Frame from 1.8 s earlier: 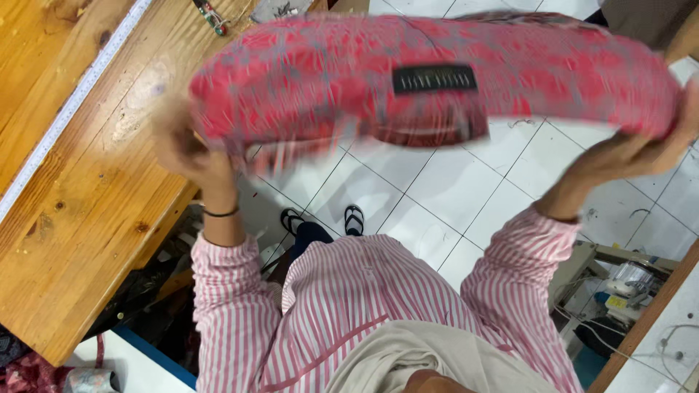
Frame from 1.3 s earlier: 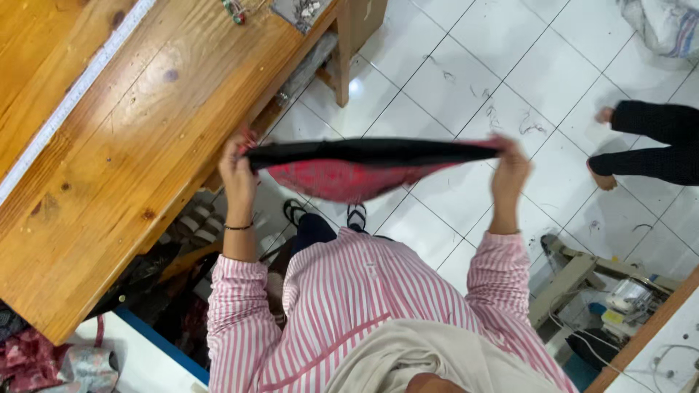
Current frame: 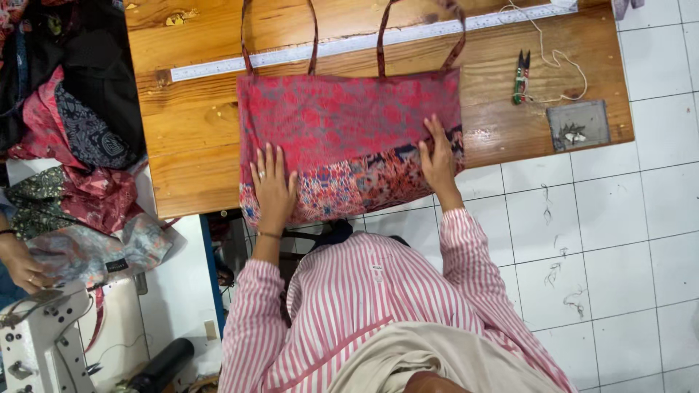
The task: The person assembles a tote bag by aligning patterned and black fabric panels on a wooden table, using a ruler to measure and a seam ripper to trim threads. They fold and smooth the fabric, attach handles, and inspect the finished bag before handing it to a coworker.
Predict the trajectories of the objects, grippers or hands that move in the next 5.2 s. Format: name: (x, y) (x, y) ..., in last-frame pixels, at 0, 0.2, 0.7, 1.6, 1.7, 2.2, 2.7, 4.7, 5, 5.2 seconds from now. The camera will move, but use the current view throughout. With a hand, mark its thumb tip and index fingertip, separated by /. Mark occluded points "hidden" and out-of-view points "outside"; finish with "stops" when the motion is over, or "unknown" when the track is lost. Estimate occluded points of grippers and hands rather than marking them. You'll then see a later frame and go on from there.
pink tote bag with orange and geometric patchwork: (349, 144) (349, 149) (352, 157) (351, 144) (351, 146) (348, 153) (331, 76) outside (337, 59) (341, 64)
left hand: (296, 173)/(278, 149) (305, 208)/(286, 180) (249, 129)/(243, 131) (278, 134)/(273, 123) (302, 140)/(300, 130) (311, 179)/(292, 147) (317, 76)/(314, 44) (207, 96)/(183, 91) (292, 102)/(279, 79) (303, 113)/(285, 81)
right hand: (421, 139)/(432, 114) (421, 158)/(420, 139) (457, 97)/(454, 95) (397, 105)/(396, 100) (366, 112)/(371, 104) (408, 164)/(415, 130) (349, 56)/(356, 24) (531, 13)/outside (404, 76)/(413, 34) (367, 102)/(376, 69)

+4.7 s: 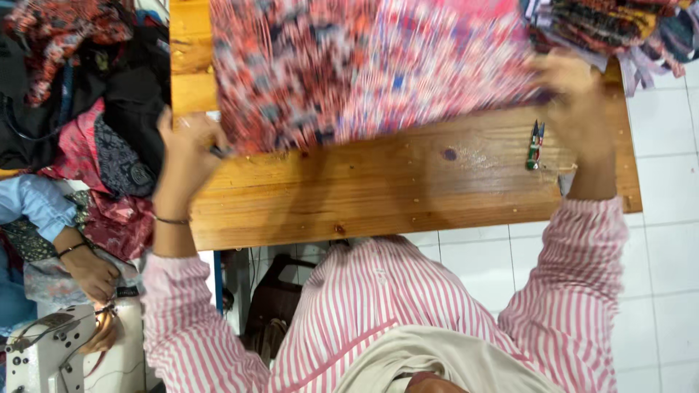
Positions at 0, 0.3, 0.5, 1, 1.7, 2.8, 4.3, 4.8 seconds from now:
pink tote bag with orange and geometric patchwork: (371, 60) (359, 120) (362, 120) (373, 199) (370, 195) (370, 189) (342, 146) (344, 156)
left hand: (239, 151)/(219, 147) (315, 156)/(304, 134) (322, 162)/(308, 132) (302, 258)/(295, 240) (266, 146)/(252, 158) (347, 179)/(333, 145) (253, 155)/(232, 138) (252, 168)/(250, 174)
right hand: (542, 103)/(535, 88) (421, 138)/(431, 103) (383, 155)/(394, 126) (471, 225)/(471, 222) (474, 107)/(488, 124) (399, 163)/(416, 128) (446, 151)/(446, 144) (438, 132)/(434, 126)

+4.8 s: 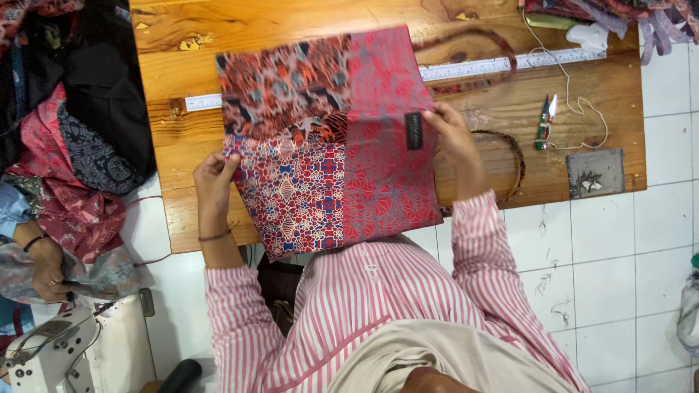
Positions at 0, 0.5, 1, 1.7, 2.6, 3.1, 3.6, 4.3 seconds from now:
pink tote bag with orange and geometric patchwork: (331, 142) (311, 95) (359, 96) (377, 108) (346, 70) (362, 126) outside outside
left hand: (235, 158)/(233, 164) (160, 139)/(156, 145) (395, 217)/(398, 211) (301, 48)/(293, 59) (283, 35)/outside (319, 157)/(317, 149) (306, 174)/(294, 158) (308, 170)/(297, 156)
right hand: (427, 114)/(423, 107) outside (373, 48)/(371, 24) (420, 189)/(406, 173) (393, 9)/(392, 4) (423, 115)/(426, 112) outside outside

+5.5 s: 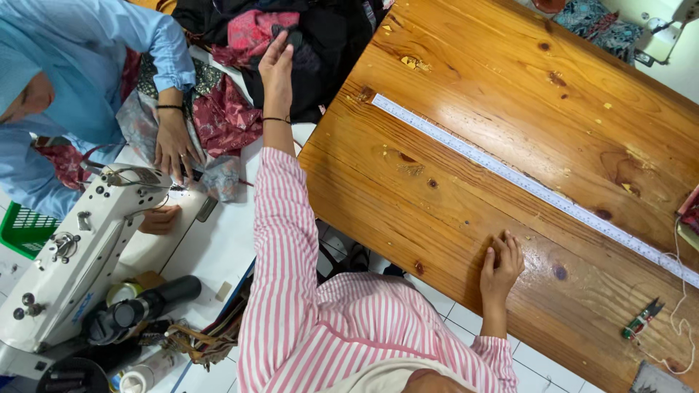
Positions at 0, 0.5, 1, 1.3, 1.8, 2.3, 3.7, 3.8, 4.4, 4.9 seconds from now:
pink tote bag with navy and red patchwork: (268, 38) (283, 55) (283, 48) (264, 73) (271, 73) outside (260, 31) (254, 26) (224, 5) (421, 52)
left hand: (281, 28)/(277, 16) (338, 78)/(279, 36) (281, 39)/(288, 37) (245, 81)/(256, 69) (270, 86)/(281, 76) outside (253, 13)/outside (243, 13)/(238, 2) outside (468, 75)/(474, 44)
right hand: (490, 247)/(495, 236) (472, 248)/(476, 238) (497, 273)/(495, 266) (434, 216)/(438, 205) (420, 194)/(428, 176) (416, 195)/(426, 177) (418, 189)/(429, 167) (419, 190)/(430, 168) (422, 190)/(433, 167) (415, 194)/(434, 170)

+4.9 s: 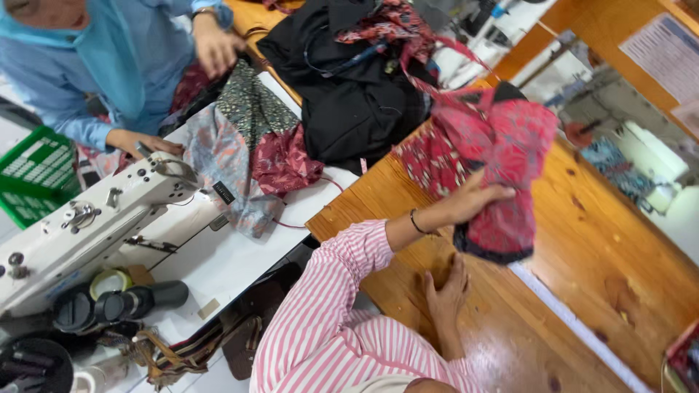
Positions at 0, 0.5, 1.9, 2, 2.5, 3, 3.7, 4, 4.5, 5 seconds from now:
pink tote bag with navy and red patchwork: (481, 158) (460, 284) (478, 320) (478, 315) (450, 298) outside outside outside outside outside
left hand: (515, 190)/(524, 166) (373, 210)/(393, 224) (391, 243)/(390, 236) (389, 238)/(389, 231) (347, 231)/(355, 221) (387, 350)/(384, 344) outside outside outside (330, 324)/(325, 323)
right hand: (428, 273)/(451, 255) (532, 352)/(545, 347) unknown

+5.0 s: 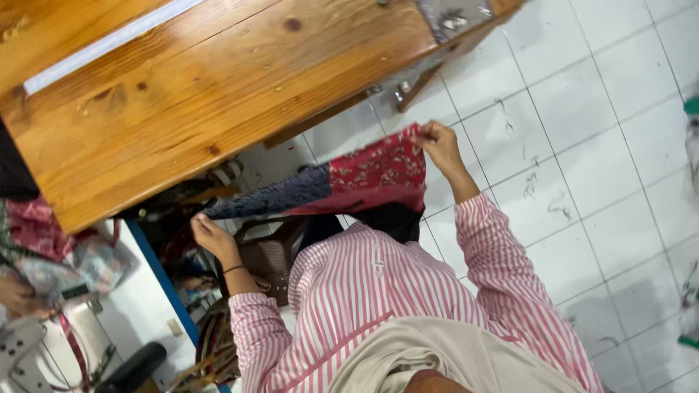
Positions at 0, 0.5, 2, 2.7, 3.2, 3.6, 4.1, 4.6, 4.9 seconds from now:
pink tote bag with navy and red patchwork: (333, 186) (225, 86) (226, 91) (218, 81) (226, 70) (221, 66) (223, 65) (198, 27) (175, 32)
left hand: (200, 210)/(207, 213) (64, 71)/(73, 78) (121, 56)/(88, 32) (169, 39)/(155, 26) outside (62, 59)/(57, 65) (75, 98)/(90, 99) unknown
right hand: (414, 142)/(419, 139) outside (266, 3)/outside (208, 6)/outside outside outside outside outside (231, 48)/(224, 3)

